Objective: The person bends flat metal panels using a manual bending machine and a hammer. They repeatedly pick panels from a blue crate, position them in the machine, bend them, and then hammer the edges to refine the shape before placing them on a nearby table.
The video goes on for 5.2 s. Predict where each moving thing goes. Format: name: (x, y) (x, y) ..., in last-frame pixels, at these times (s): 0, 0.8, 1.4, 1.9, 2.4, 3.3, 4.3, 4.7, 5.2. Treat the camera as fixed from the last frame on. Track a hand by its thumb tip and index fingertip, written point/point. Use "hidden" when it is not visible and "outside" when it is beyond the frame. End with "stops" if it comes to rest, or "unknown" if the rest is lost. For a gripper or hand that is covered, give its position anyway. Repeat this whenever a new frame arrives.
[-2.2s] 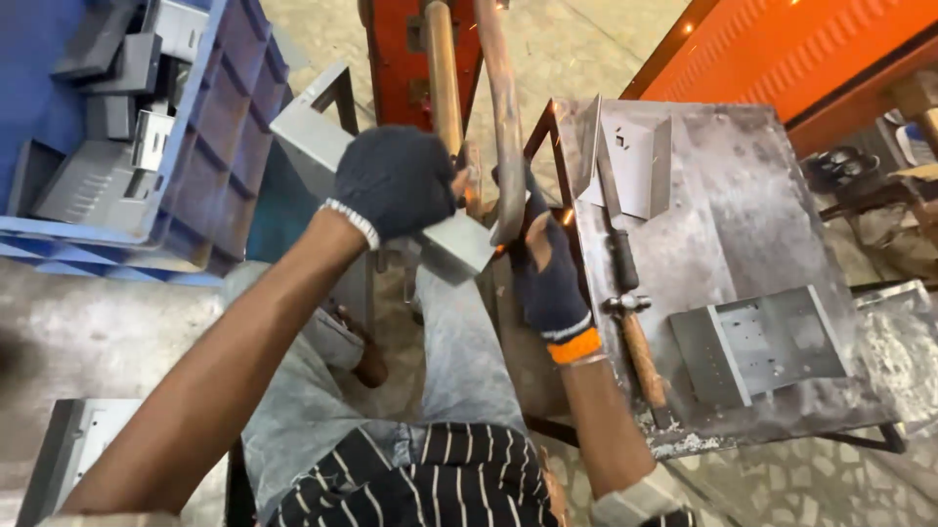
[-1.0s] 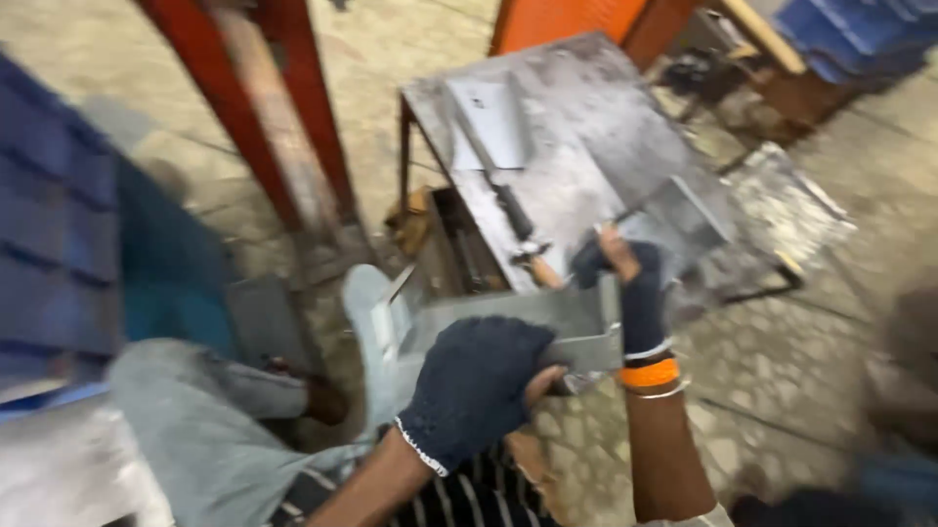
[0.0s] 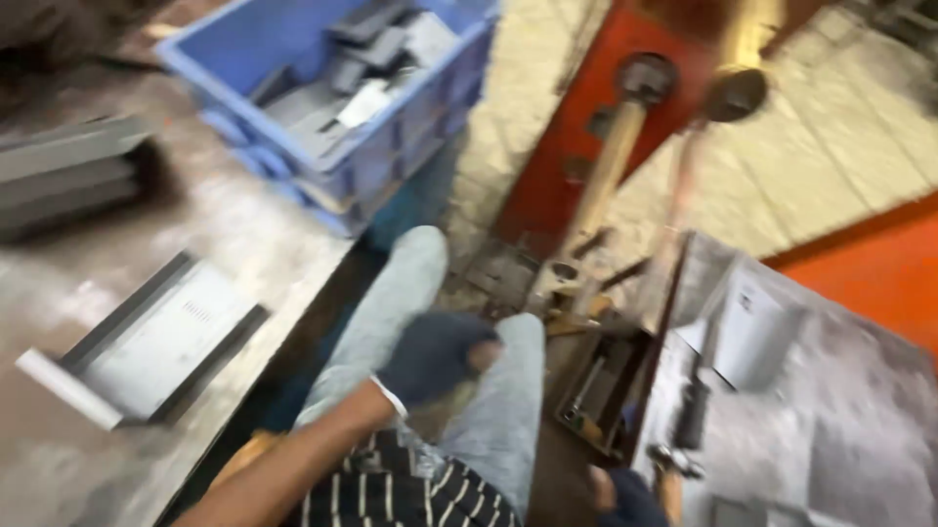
large grey perforated chassis panel: (154, 340) (159, 222) (370, 105) (392, 139) (475, 207) (660, 356) (702, 274) (694, 255) (700, 266)
small grey louvered panel: hidden hidden hidden (335, 95) (417, 292) (531, 344) (582, 275) (588, 253) (591, 259)
left hand: (488, 349)/(490, 340) (209, 301)/(227, 262) (348, 141)/(344, 134) (317, 82)/(314, 81) (425, 260)/(451, 268) (518, 301)/(547, 324) (593, 358)/(575, 238) (595, 328)/(574, 210) (596, 340)/(577, 221)
right hand: (587, 497)/(588, 508) (239, 267)/(212, 221) (390, 161)/(426, 133) (408, 203)/(443, 180) unknown

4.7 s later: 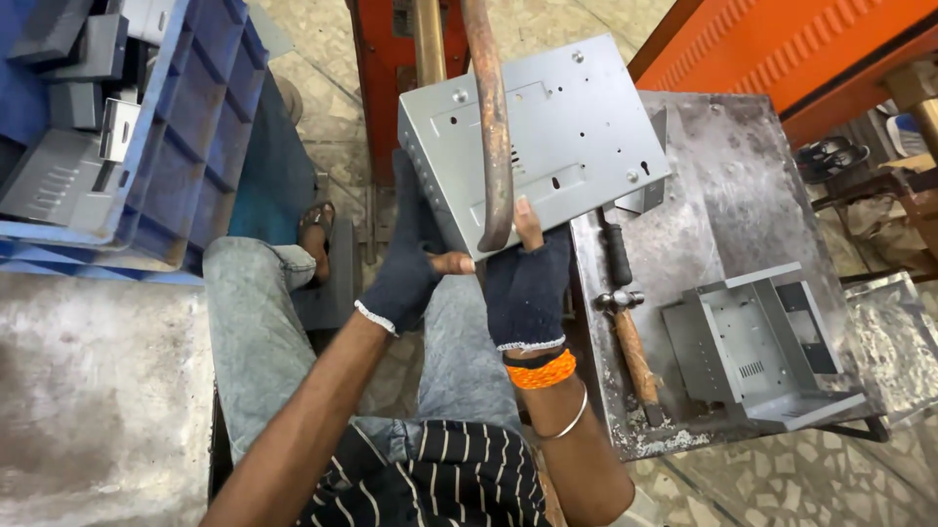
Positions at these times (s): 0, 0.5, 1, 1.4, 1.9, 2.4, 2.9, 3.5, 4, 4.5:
large grey perforated chassis panel: (536, 146) (548, 154) (551, 180) (550, 195) (566, 174) (546, 148) (535, 159) (485, 163) (466, 162) (500, 256)
small grey louvered panel: (437, 190) (444, 194) (459, 261) (504, 298) (520, 289) (551, 264) (538, 275) (455, 275) (424, 270) (433, 261)
left hand: (479, 269)/(402, 146) (485, 281)/(411, 156) (418, 222)/(399, 167) (437, 241)/(459, 215) (452, 252)/(469, 238) (483, 263)/(480, 213) (470, 270)/(446, 221) (389, 261)/(384, 208) (358, 240)/(360, 197) (436, 230)/(410, 201)
right hand: (516, 213)/(517, 188) (539, 229)/(522, 210) (570, 249)/(565, 206) (596, 235)/(581, 202) (604, 223)/(592, 190) (605, 170)/(578, 158) (594, 181)/(571, 164) (540, 204)/(523, 177) (537, 201)/(517, 172) (550, 237)/(564, 220)

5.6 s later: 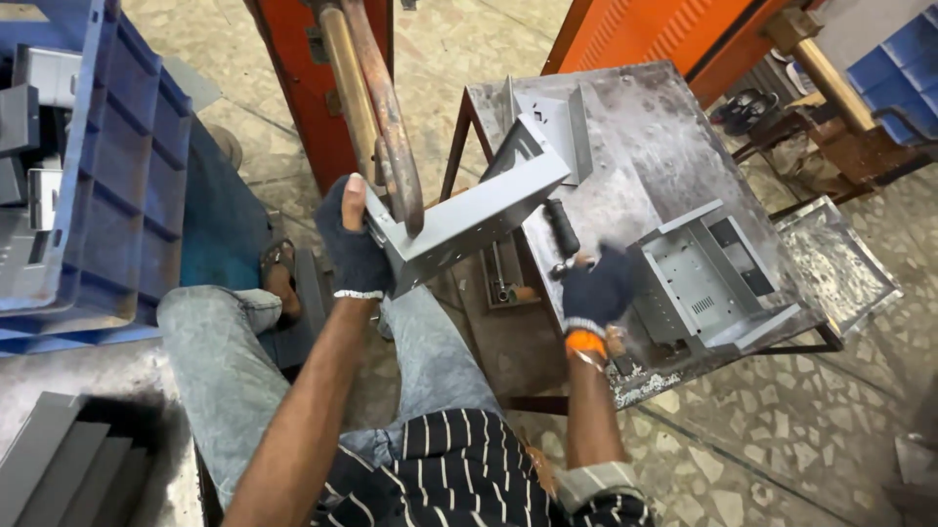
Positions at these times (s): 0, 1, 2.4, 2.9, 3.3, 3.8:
large grey perforated chassis panel: (472, 217) (466, 235) (473, 202) (455, 157) (450, 145) (462, 151)
small grey louvered panel: (381, 242) (389, 268) (423, 281) (448, 262) (452, 255) (473, 255)
ball-peen hammer with wooden handle: (594, 305) (566, 297) (603, 323) stops
left hand: (353, 182)/(363, 210) (350, 186)/(368, 238) (371, 248)/(355, 220) (395, 254)/(373, 206) (398, 254)/(371, 211) (439, 291)/(391, 224)
right hand: (582, 252)/(599, 247) (554, 301)/(567, 278) (538, 200)/(508, 186) (509, 124)/(484, 127) (501, 115)/(477, 118) (509, 117)/(487, 125)

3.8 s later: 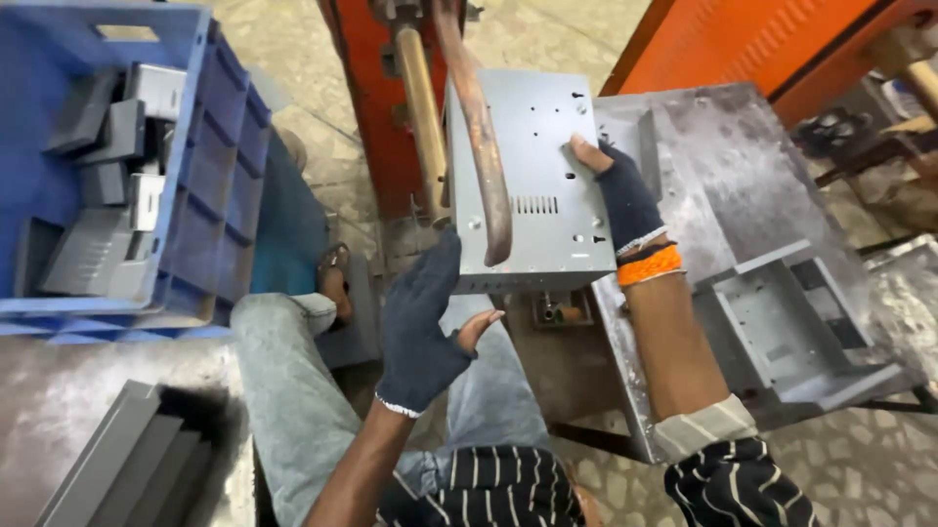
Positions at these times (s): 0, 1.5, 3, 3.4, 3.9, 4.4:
large grey perforated chassis panel: (528, 176) (513, 157) (575, 345) (575, 348) (593, 306) (601, 305)
small grey louvered panel: (531, 281) (555, 258) (551, 357) (546, 353) (541, 306) (551, 301)
ball-peen hammer with wooden handle: (659, 359) (659, 359) (680, 360) (709, 358) (670, 412) (714, 453)
left hand: (494, 316)/(453, 246) (489, 314)/(456, 255) (548, 344)/(546, 333) (542, 339)/(543, 325) (535, 294)/(542, 288) (541, 284)/(546, 273)
right hand: (579, 142)/(552, 148) (544, 125)/(530, 135) (665, 351)/(689, 306) (701, 336)/(686, 323) (663, 389)/(648, 374) (700, 432)/(684, 403)

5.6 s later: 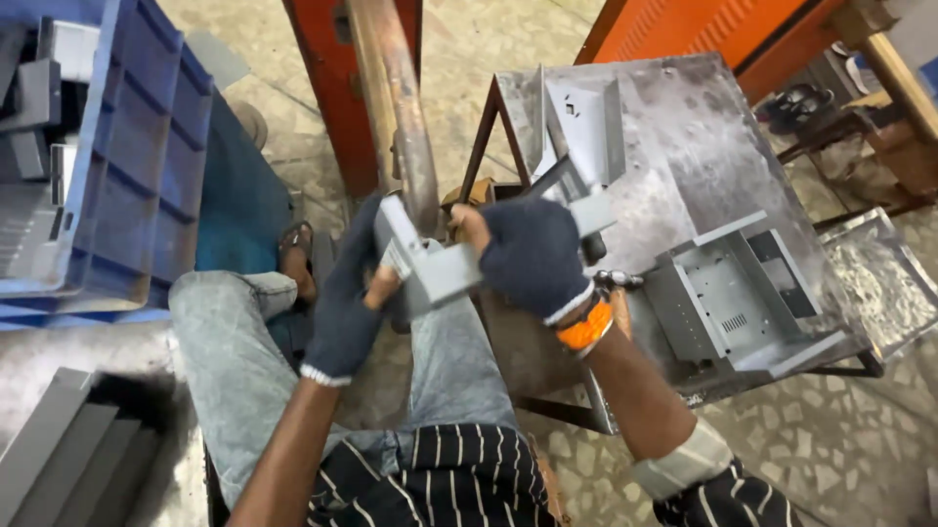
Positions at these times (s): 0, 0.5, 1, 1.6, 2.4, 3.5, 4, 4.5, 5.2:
large grey perforated chassis panel: (506, 242) (523, 197) (531, 206) (497, 169) (483, 197) (354, 290) (313, 194) (309, 180) (332, 162)
small grey louvered panel: (402, 256) (414, 230) (422, 240) (398, 202) (388, 238) (460, 295) (439, 220) (440, 202) (450, 172)
left hand: (392, 263)/(372, 204) (417, 228)/(398, 165) (426, 242)/(409, 179) (398, 195)/(383, 137) (336, 202)/(385, 175) (349, 251)/(332, 297) (369, 174)/(348, 185) (370, 157)/(345, 178) (385, 133)/(358, 152)
right hand: (455, 218)/(479, 241) (462, 185)/(492, 215) (467, 200)/(494, 228) (457, 183)/(461, 181) (441, 193)/(469, 212) (538, 259)/(522, 244) (423, 235)/(443, 159) (424, 228)/(437, 161) (451, 169)/(449, 125)

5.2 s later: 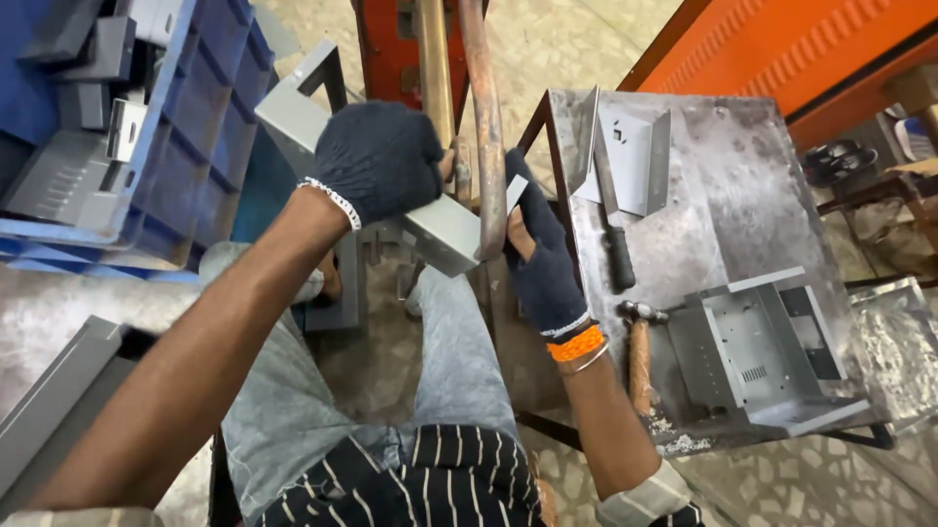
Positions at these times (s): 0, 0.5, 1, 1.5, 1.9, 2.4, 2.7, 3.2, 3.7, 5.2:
large grey perforated chassis panel: (388, 183) (393, 186) (406, 197) (381, 235) (415, 365) (403, 364) (372, 304) (361, 224) (356, 219) (386, 190)
small grey louvered panel: (506, 209) (515, 227) (514, 238) (503, 273) (532, 397) (524, 384) (501, 321) (496, 255) (489, 253) (503, 228)
left hand: (446, 161)/(414, 174) (451, 178)/(425, 183) (439, 203)/(426, 195) (440, 215)/(412, 229) (466, 352)/(443, 367) (470, 342)/(438, 370) (443, 284)/(411, 302) (433, 216)/(402, 235) (433, 213)/(411, 222) (450, 177)/(421, 187)
right hand: (509, 210)/(512, 161) (513, 238)/(508, 202) (506, 250)/(505, 211) (520, 260)/(517, 212) (646, 271)/(633, 231) (587, 279)/(557, 252) (518, 297)/(504, 267) (505, 238)/(489, 203) (505, 237)/(489, 202) (552, 207)/(499, 199)

